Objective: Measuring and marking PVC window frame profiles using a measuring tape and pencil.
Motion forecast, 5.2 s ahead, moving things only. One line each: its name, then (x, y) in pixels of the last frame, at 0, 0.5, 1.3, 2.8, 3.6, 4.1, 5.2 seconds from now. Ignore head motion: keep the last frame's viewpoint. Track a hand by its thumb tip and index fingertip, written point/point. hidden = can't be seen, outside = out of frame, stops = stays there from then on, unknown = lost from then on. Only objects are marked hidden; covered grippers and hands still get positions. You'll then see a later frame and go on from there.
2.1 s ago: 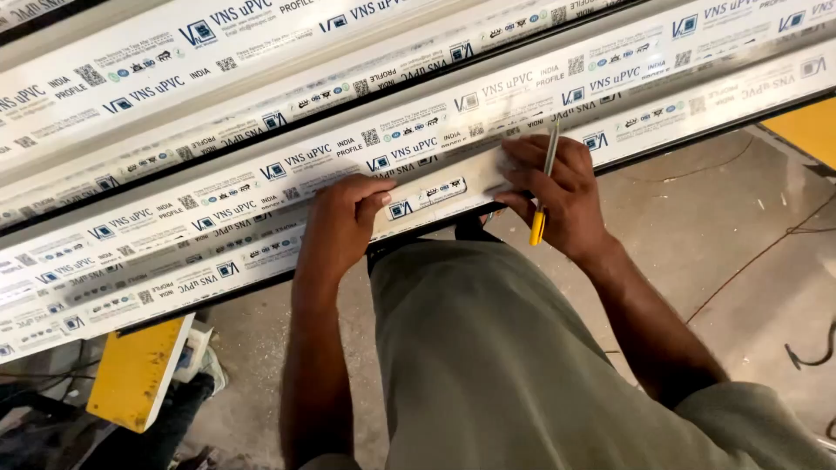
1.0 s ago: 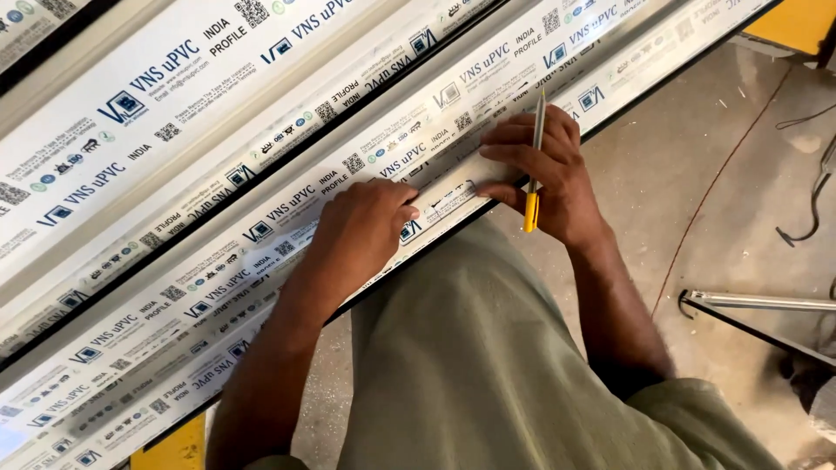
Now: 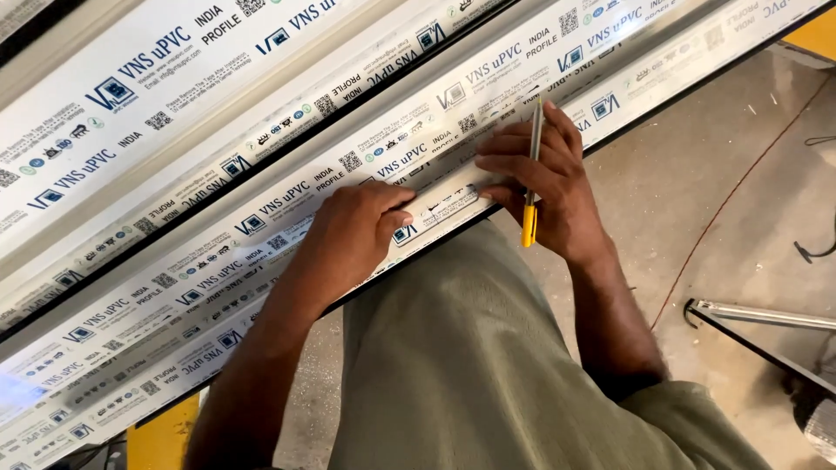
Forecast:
pen with yellow cap: (533, 174) (532, 176) (520, 194) (487, 275) (479, 272) (476, 274) (501, 263)
left hand: (409, 213)/(410, 197) (410, 218)/(407, 212) (407, 223)/(408, 204) (400, 208)/(399, 212) (406, 216)/(400, 218) (409, 217)/(402, 218) (414, 207)/(409, 212)
right hand: (476, 196)/(480, 166) (475, 199)/(481, 179) (465, 216)/(473, 193) (467, 256)/(462, 244) (455, 249)/(454, 241) (449, 252)/(451, 241) (478, 231)/(483, 226)

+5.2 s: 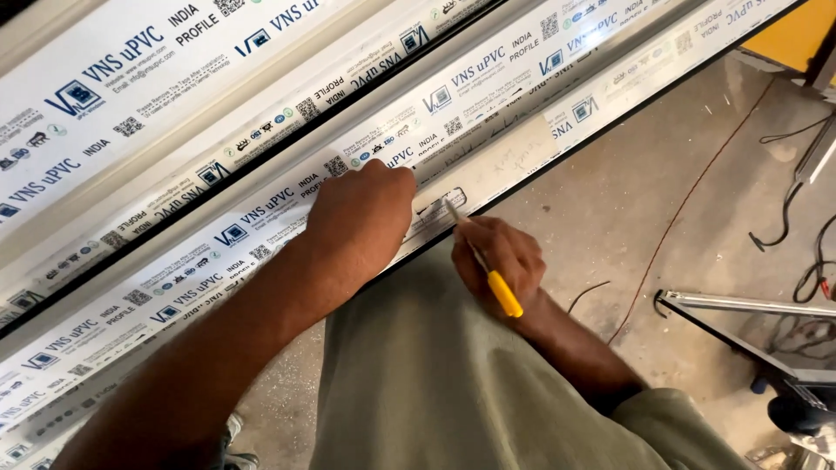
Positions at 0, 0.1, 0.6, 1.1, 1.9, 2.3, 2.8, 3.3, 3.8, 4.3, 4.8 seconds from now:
pen with yellow cap: (485, 261) (467, 272) (462, 273) (462, 277) (437, 302) (446, 291) (452, 286) (456, 278) (476, 266) (449, 281) (448, 275)
white slotted marking template: (434, 210) (433, 213) (436, 210) (445, 209) (445, 209) (445, 209) (447, 210) (445, 209) (450, 205) stops
left hand: (397, 205)/(392, 210) (395, 208)/(394, 211) (397, 203)/(395, 206) (405, 193)/(405, 191) (410, 199)/(405, 196) (407, 201)/(406, 195) (408, 195)/(409, 193) (409, 198)/(405, 193) (410, 198)/(407, 194) (413, 196)/(408, 191) (415, 193)/(409, 187)
right hand: (461, 229)/(467, 225) (445, 239)/(451, 237) (434, 255)/(439, 248) (443, 248)/(446, 243) (421, 276)/(420, 266) (421, 275)/(422, 264) (429, 258)/(434, 250) (425, 261)/(430, 249) (444, 249)/(450, 241) (419, 268)/(424, 257) (421, 265)/(421, 248)

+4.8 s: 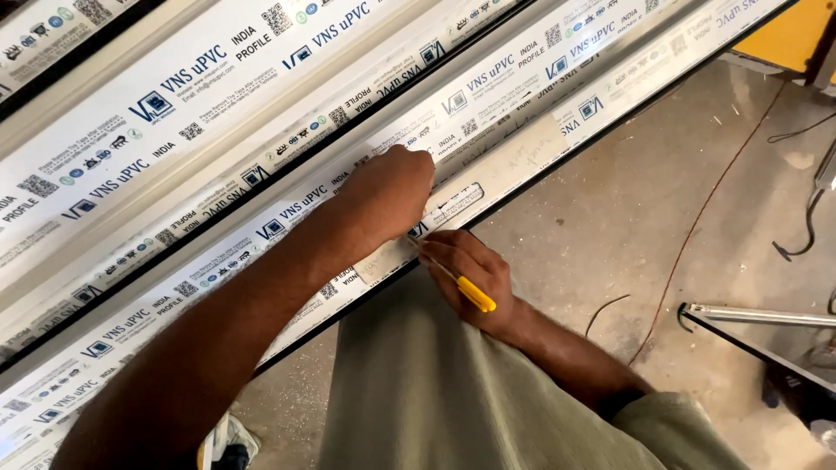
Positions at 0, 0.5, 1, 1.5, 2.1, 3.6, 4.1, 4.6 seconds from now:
pen with yellow cap: (452, 274) (464, 257) (462, 249) (440, 231) (445, 215) (501, 157) (488, 157) (506, 195)
right hand: (426, 264)/(424, 247) (436, 248)/(431, 237) (442, 250)/(428, 237) (427, 249)/(417, 239) (438, 231)/(430, 219) (490, 177)/(485, 163) (477, 173)/(479, 163) (476, 186)/(479, 176)

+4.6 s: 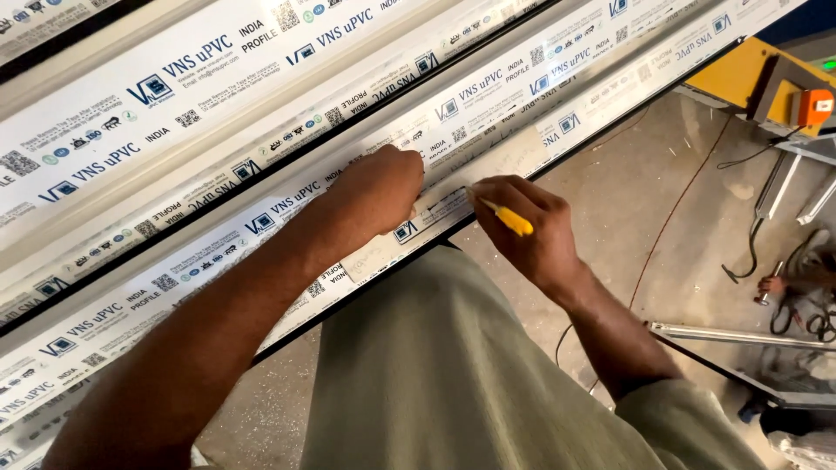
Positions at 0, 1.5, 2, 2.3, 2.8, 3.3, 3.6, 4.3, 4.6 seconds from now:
pen with yellow cap: (500, 211) (520, 231) (521, 220) (517, 217) (486, 234) (509, 212) (513, 198) (484, 215) (463, 233)
left hand: (412, 210)/(397, 204) (409, 205)/(408, 201) (408, 199)/(411, 196) (410, 196)/(413, 193) stops
right hand: (472, 202)/(476, 193) (491, 213)/(489, 205) (494, 213)/(486, 203) (493, 215)/(484, 202) (466, 231)/(460, 220) (486, 211)/(479, 204) (484, 207)/(482, 205) (454, 229)/(451, 222) (447, 230)/(447, 226)

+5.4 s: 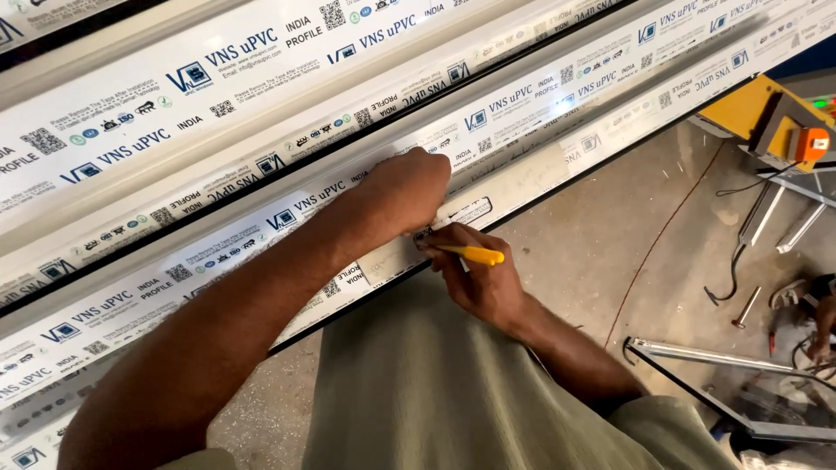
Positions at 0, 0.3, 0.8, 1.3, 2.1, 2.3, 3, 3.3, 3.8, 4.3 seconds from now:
pen with yellow cap: (464, 251) (468, 265) (491, 265) (523, 247) (471, 296) (450, 304) (515, 253) (519, 263) (461, 286) (528, 251)
left hand: (429, 213)/(426, 199) (421, 223)/(416, 212) (427, 223)/(416, 209) (426, 223)/(411, 218) (418, 219)/(419, 207) (417, 219)/(418, 205) (425, 220)/(415, 215) (431, 225)/(417, 219) (427, 231)/(418, 216) (423, 227)/(416, 220)
right hand: (441, 251)/(428, 238) (437, 259)/(428, 246) (461, 244)/(460, 237) (494, 219)/(496, 214) (451, 265)/(452, 258) (429, 283)/(425, 275) (487, 233)/(481, 224) (500, 235)/(498, 231) (438, 269)/(429, 261) (499, 226)/(497, 223)

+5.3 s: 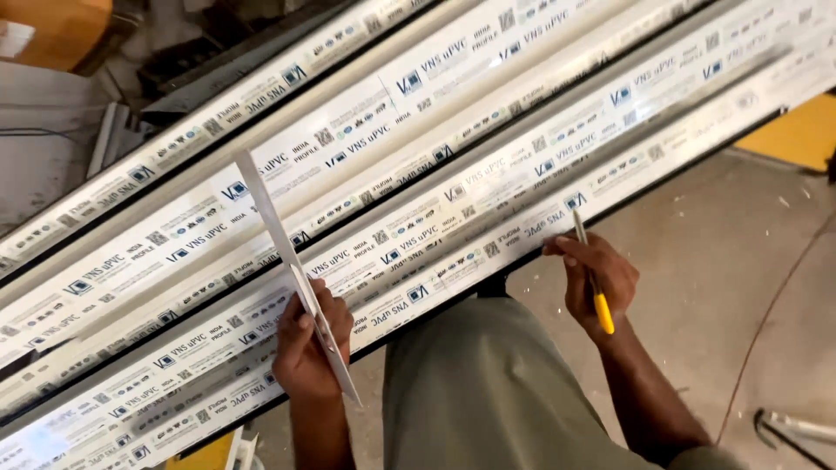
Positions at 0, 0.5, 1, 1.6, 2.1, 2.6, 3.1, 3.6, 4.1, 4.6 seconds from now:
pen with yellow cap: (592, 272) (532, 282) (541, 290) (595, 272) (606, 273) (616, 274) (617, 283) (608, 277) (650, 311) (674, 321)
white slotted marking template: (299, 279) (463, 270) (443, 272) (501, 253) (521, 248) (519, 253) (517, 259) (504, 257) (554, 274) (592, 279)
left hand: (303, 321)/(322, 282) (424, 319)/(419, 281) (406, 314)/(405, 278) (415, 260)/(405, 219) (355, 181)/(329, 137) (329, 137)/(301, 139) (309, 92)/(290, 75) (289, 87)/(278, 81) (332, 196)/(327, 179) (347, 190)/(333, 174)
right hand: (575, 241)/(565, 239) (488, 261)/(483, 252) (511, 263)/(507, 247) (567, 235)/(569, 224) (594, 227)/(589, 236) (599, 230)/(595, 235) (608, 242)/(602, 240) (597, 240)/(590, 238) (647, 269)/(642, 266) (676, 272)/(660, 281)

